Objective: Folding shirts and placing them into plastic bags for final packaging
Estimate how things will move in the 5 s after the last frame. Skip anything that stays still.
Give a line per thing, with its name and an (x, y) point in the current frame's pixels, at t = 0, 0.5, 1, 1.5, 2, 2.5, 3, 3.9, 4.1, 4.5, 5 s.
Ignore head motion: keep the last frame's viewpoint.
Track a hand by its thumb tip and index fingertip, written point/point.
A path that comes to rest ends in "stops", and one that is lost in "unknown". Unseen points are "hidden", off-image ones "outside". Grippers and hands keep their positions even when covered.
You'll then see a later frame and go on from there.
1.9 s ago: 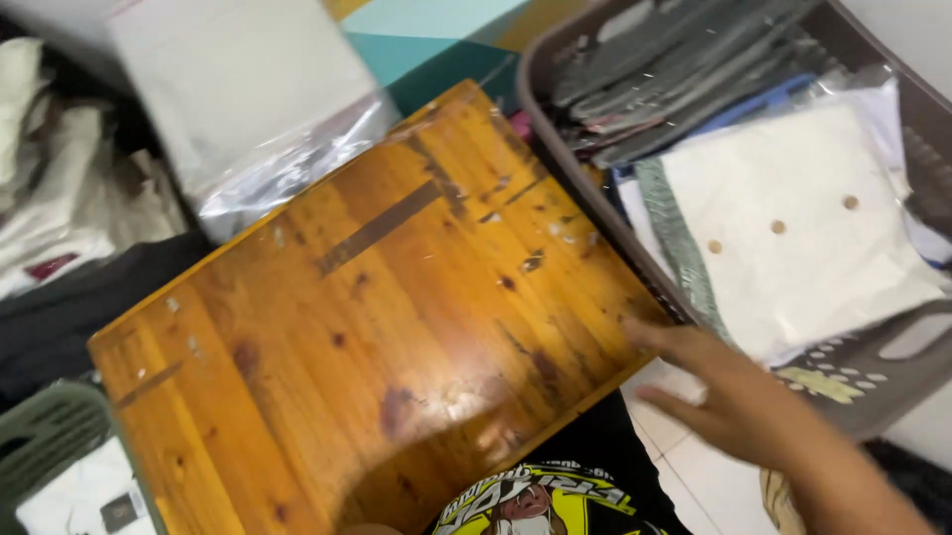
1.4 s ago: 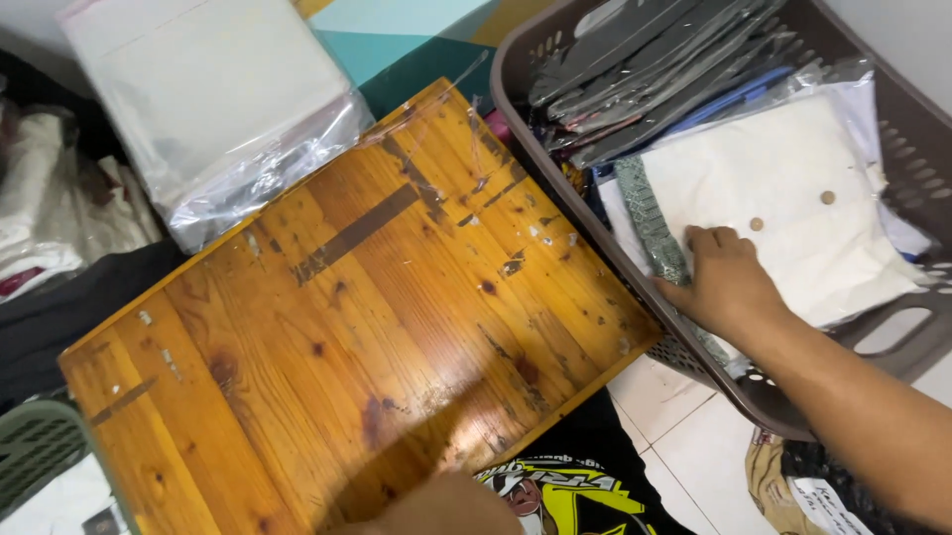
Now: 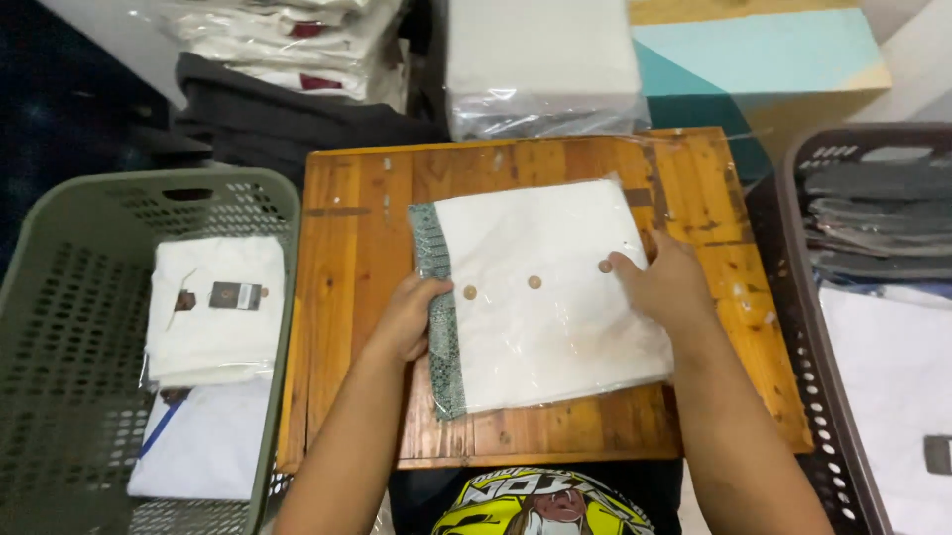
white folded shirt with green patterned band: (535, 294) (525, 298) (521, 291) (504, 278) (508, 274) (508, 274) (508, 274) (518, 278) (549, 264) (562, 257) (564, 258)
crinkled clear plastic bag: (535, 294) (523, 297) (522, 286) (511, 274) (515, 269) (525, 269) (518, 268) (507, 272) (477, 267) (308, 285) (367, 302)
left hand: (455, 283)/(459, 272) (440, 279)/(448, 273) (432, 270)/(417, 266) (420, 267)/(375, 231) (492, 320)/(443, 248) (498, 331)/(442, 248) (489, 319)/(445, 253) (376, 270)/(377, 277) (329, 263)/(331, 263) (113, 317)/(111, 335) (316, 390)/(253, 382)
right hand: (603, 261)/(648, 237) (617, 251)/(632, 249) (623, 247)/(632, 250) (631, 260)/(646, 273) (618, 304)/(636, 316) (653, 285)/(663, 258) (627, 235)/(608, 238) (609, 247)/(618, 244) (637, 233)/(645, 226) (651, 226)/(675, 209) (459, 483)/(437, 345)

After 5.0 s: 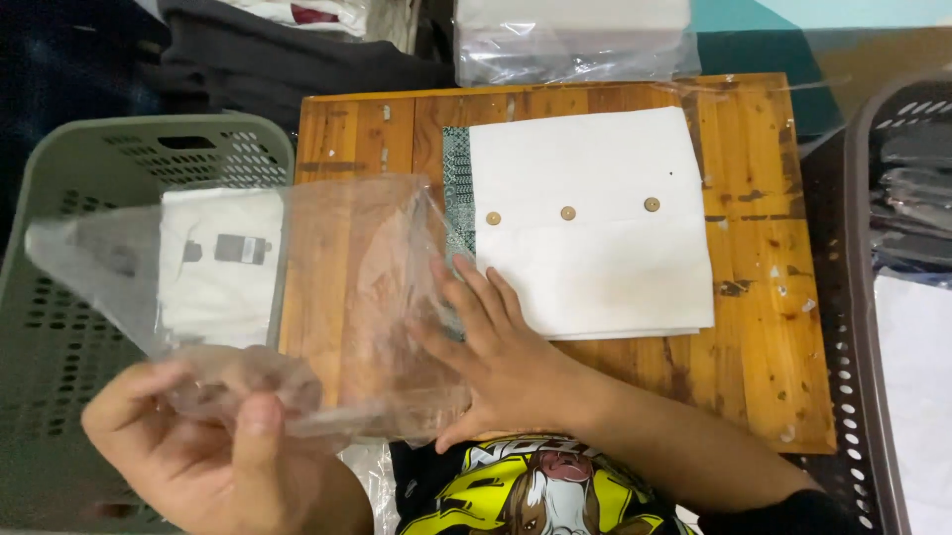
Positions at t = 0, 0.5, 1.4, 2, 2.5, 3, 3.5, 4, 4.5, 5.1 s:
crinkled clear plastic bag: (283, 305) (301, 294) (490, 220) (496, 229) (501, 298) (542, 292) (533, 319) (534, 317) (528, 330) (560, 290)
left hand: (250, 387)/(173, 379) (188, 386)/(186, 295) (353, 227)/(354, 212) (373, 293)/(356, 229) (324, 284)/(331, 276) (429, 233)/(451, 228) (522, 339)/(514, 276) (514, 350)/(511, 283) (517, 308)/(511, 258) (501, 282)/(494, 283)
right hand: (438, 463)/(411, 327) (473, 388)/(456, 309) (620, 215)/(626, 199) (615, 256)/(626, 196) (676, 262)/(702, 243) (624, 255)/(644, 195) (512, 331)/(543, 261) (517, 341)/(543, 265) (530, 352)/(535, 270) (602, 306)/(723, 243)

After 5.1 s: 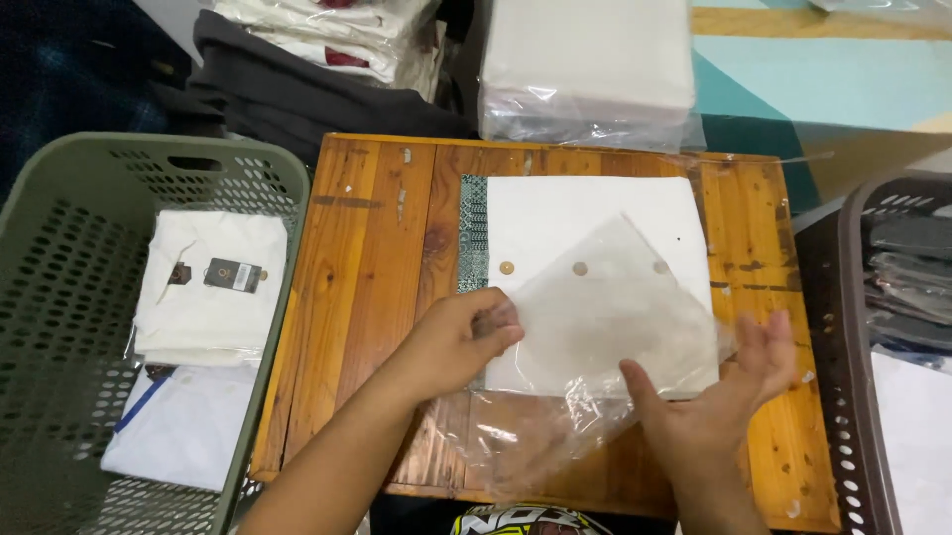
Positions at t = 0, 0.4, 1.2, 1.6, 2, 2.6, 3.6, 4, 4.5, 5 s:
crinkled clear plastic bag: (580, 349) (573, 318) (571, 312) (576, 343) (551, 414) (338, 498) outside (344, 524) hidden hidden
left hand: (520, 336)/(513, 337) (518, 325)/(500, 331) (511, 372)/(515, 298) (495, 366)/(503, 361) (483, 451)/(482, 346) outside/(315, 534) (311, 524)/(303, 505) (309, 498)/(287, 490) outside (540, 329)/(542, 288)
right hand: (624, 369)/(743, 315) (611, 385)/(679, 285) (611, 381)/(633, 313) (654, 385)/(652, 375) (641, 361)/(651, 350) outside/(332, 525) outside outside (572, 321)/(572, 292) (605, 302)/(617, 262)

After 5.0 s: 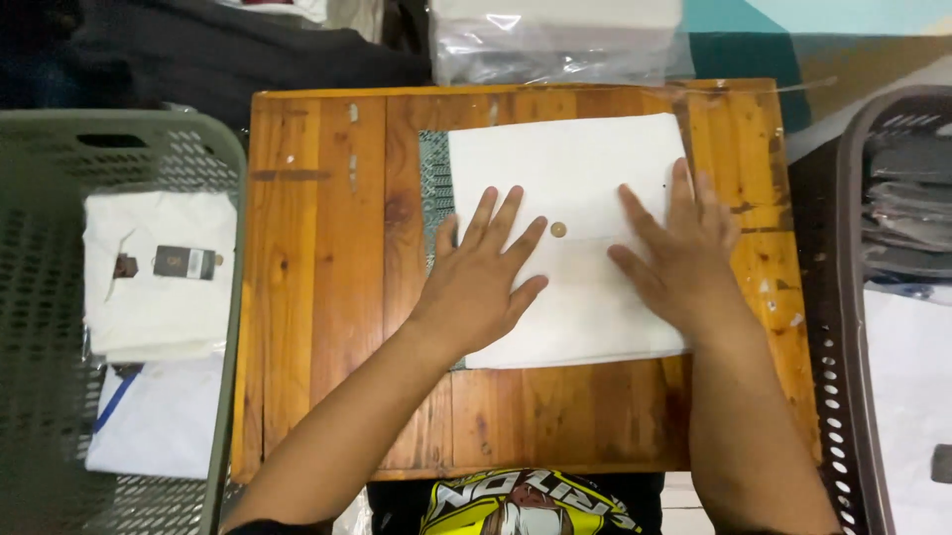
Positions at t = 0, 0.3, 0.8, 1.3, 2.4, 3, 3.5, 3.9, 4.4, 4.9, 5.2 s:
white folded shirt with green patterned band: (559, 242) (559, 242) (559, 242) (559, 242) (589, 218) (586, 215) (638, 245) (605, 260) (583, 255) (547, 273) (540, 278)
left hand: (540, 279)/(539, 229) (559, 271)/(557, 214) (498, 214)/(488, 191) (486, 216)/(497, 202) (487, 209)/(434, 157) (516, 214)/(511, 208) (668, 391)/(680, 369) (521, 333)/(477, 296) (397, 208)/(457, 201) (441, 204)/(448, 189) (434, 236)/(410, 205)
right hand: (610, 242)/(623, 194) (692, 201)/(745, 171) (663, 212)/(670, 196) (670, 214)/(673, 208) (694, 209)/(715, 181) (642, 254)/(662, 218) (667, 187)/(595, 173) (669, 175)/(580, 153) (752, 208)/(617, 157) (689, 249)/(672, 179) (647, 265)/(662, 214)

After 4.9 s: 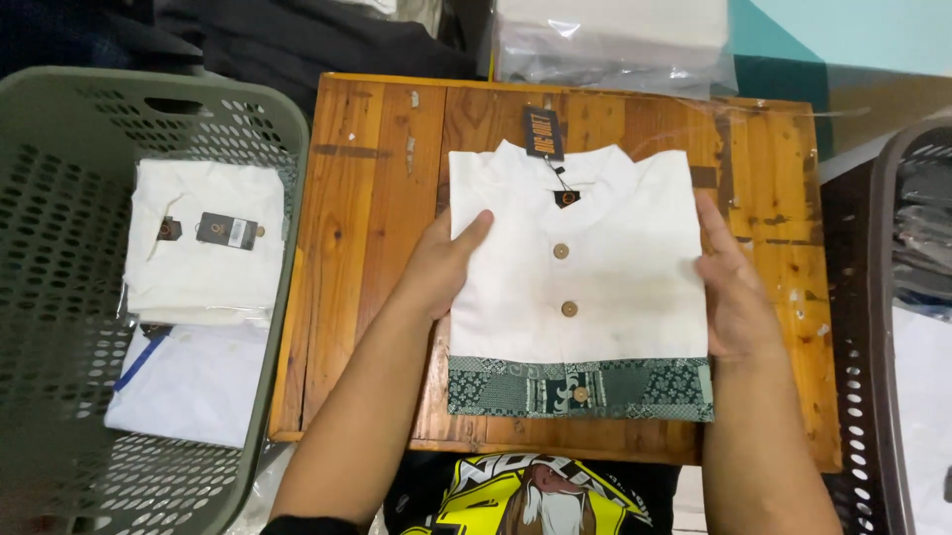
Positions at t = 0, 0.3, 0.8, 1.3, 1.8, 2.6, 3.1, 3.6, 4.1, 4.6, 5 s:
left hand: (486, 214)/(489, 204) (475, 244)/(454, 217) (542, 251)/(524, 204) (553, 264)/(545, 215) (547, 266)/(543, 217) (565, 293)/(544, 217) (565, 296)/(544, 216) (527, 241)/(498, 174) (490, 207)/(471, 164) (492, 207)/(472, 166) (495, 212)/(481, 175)
right hand: (711, 259)/(694, 200) (671, 281)/(685, 234) (639, 230)/(664, 187) (532, 139)/(552, 96) (597, 282)/(603, 265) (606, 318)/(594, 299) (590, 327)/(587, 311) (604, 263)/(598, 244) (630, 107)/(649, 43) (670, 78)/(666, 75) (660, 105)/(668, 103)

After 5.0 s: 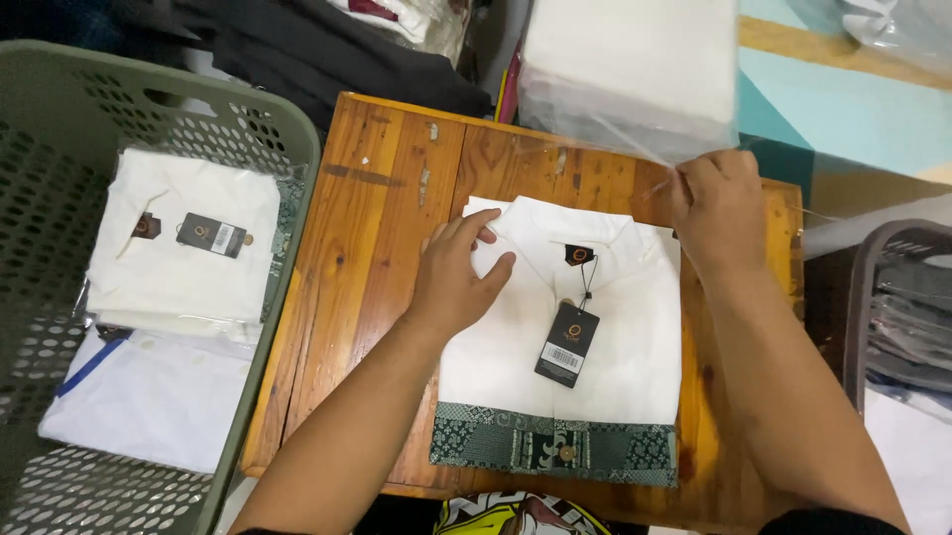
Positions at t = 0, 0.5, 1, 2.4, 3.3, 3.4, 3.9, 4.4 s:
smooth clear plastic bag with adhesive flap: (632, 89) (605, 198) (536, 338) (568, 304) (586, 298) (606, 300) (727, 244) (568, 264)
left hand: (508, 257)/(497, 217) (498, 283)/(489, 228) (453, 277)/(464, 236) (425, 228)/(390, 161) (446, 228)/(402, 174) (488, 257)/(456, 200) (541, 319)/(551, 285) (505, 296)/(529, 250)
right hand: (672, 171)/(680, 170) (598, 319)/(598, 319) (548, 367)/(557, 344) (700, 308)/(710, 292) (701, 313)/(729, 297) (704, 313)/(736, 294) (706, 320)/(708, 310) (518, 465)/(525, 437)

